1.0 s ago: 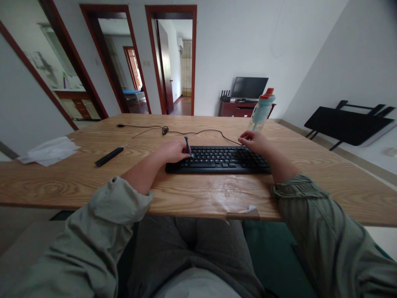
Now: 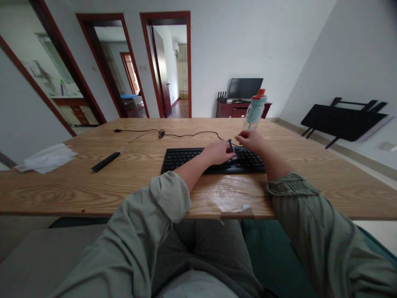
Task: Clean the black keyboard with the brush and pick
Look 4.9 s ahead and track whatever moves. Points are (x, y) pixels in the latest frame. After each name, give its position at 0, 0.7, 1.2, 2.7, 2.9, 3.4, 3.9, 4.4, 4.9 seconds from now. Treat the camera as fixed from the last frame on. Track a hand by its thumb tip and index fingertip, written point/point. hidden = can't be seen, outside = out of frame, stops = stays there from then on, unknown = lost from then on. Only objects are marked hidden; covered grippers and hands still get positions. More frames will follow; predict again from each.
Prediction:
small blue cleaning brush: (232, 149) (186, 149) (161, 142) (170, 144) (221, 154) (218, 151) (215, 152) (213, 153) (223, 154)
left hand: (235, 154)/(232, 155) (186, 160)/(185, 160) (167, 149)/(164, 150) (174, 151)/(172, 152) (223, 157)/(219, 157) (218, 160)/(215, 159) unknown

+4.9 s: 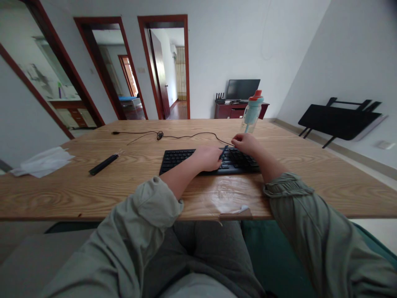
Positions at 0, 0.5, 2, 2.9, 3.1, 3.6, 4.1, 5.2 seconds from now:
small blue cleaning brush: (221, 155) hidden (246, 151) (270, 147) (261, 148) (263, 149) (271, 147) (268, 144)
right hand: (233, 141)/(232, 143) (230, 137)/(229, 141) (247, 138)/(249, 141) (272, 134)/(275, 137) (266, 134)/(269, 138) (261, 138)/(262, 141) (273, 132)/(275, 137) (275, 130)/(271, 132)

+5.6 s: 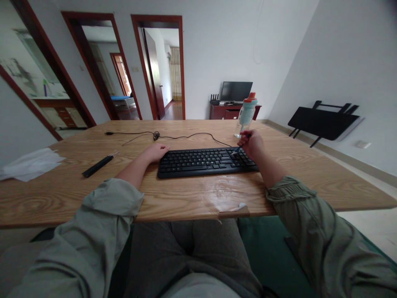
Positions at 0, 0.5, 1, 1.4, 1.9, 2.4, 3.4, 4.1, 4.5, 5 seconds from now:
small blue cleaning brush: (242, 143) (253, 146) (259, 143) (251, 150) (250, 150) (247, 146) (247, 139) (254, 151) (251, 143) (248, 139)
right hand: (244, 132)/(244, 133) (255, 130)/(254, 133) (260, 132)/(261, 131) (248, 137)/(248, 138) (247, 141)/(246, 142) (245, 138)/(247, 140) (249, 130)/(248, 135) (249, 137)/(248, 143) (249, 132)/(249, 137) (247, 133)/(246, 136)

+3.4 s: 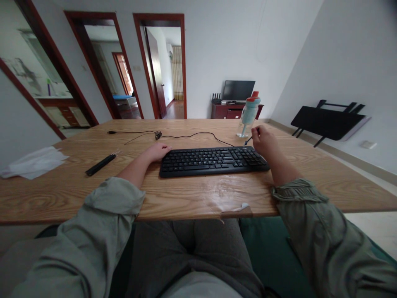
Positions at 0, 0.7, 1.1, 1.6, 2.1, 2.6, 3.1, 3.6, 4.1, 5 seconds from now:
small blue cleaning brush: (251, 138) (257, 150) (254, 143) (251, 139) (244, 139) (262, 141) (260, 153) (258, 150) (252, 143) (236, 132)
right hand: (252, 130)/(251, 134) (252, 136)/(251, 142) (252, 131)/(252, 136) (250, 132)/(249, 135) (246, 137)/(245, 138) (261, 129)/(261, 129) (252, 136)/(256, 140) (254, 134)/(257, 138) (258, 126)/(258, 134) (241, 117)/(241, 123)

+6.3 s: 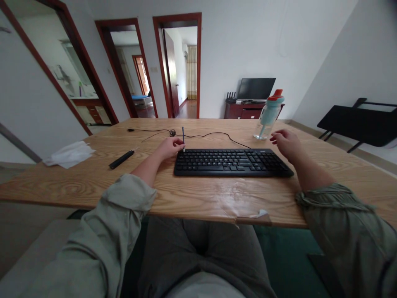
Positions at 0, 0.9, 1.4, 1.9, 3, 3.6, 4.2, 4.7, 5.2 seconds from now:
small blue cleaning brush: (184, 139) (184, 141) (186, 145) (187, 149) (183, 153) (189, 140) (187, 142) (187, 143) (188, 146)
left hand: (185, 146)/(184, 146) (185, 147)/(182, 147) (187, 154)/(184, 154) (189, 160)/(185, 160) (183, 163)/(180, 164) (190, 146)/(188, 146) (189, 148)/(190, 148) (189, 152)/(188, 152) (191, 156)/(190, 156)
right hand: (271, 135)/(270, 137) (265, 143)/(265, 147) (265, 144)/(263, 147) stops

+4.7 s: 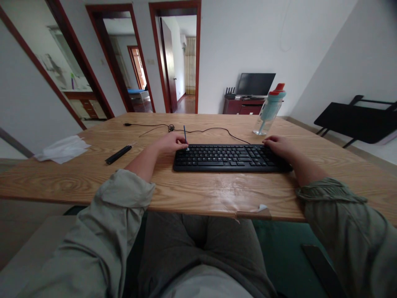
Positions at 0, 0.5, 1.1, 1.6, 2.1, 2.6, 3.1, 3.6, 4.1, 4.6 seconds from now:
small blue cleaning brush: (186, 138) (188, 141) (191, 147) (196, 154) (194, 146) (192, 141) (194, 138) (191, 131) (201, 135) (201, 138)
left hand: (189, 147)/(187, 147) (191, 151)/(190, 151) (194, 157)/(193, 156) (196, 166)/(197, 165) (196, 155)/(196, 154) (194, 148)/(193, 148) (196, 144)/(196, 143) (194, 137)/(193, 138) (202, 141)/(202, 142) (202, 146)/(203, 146)

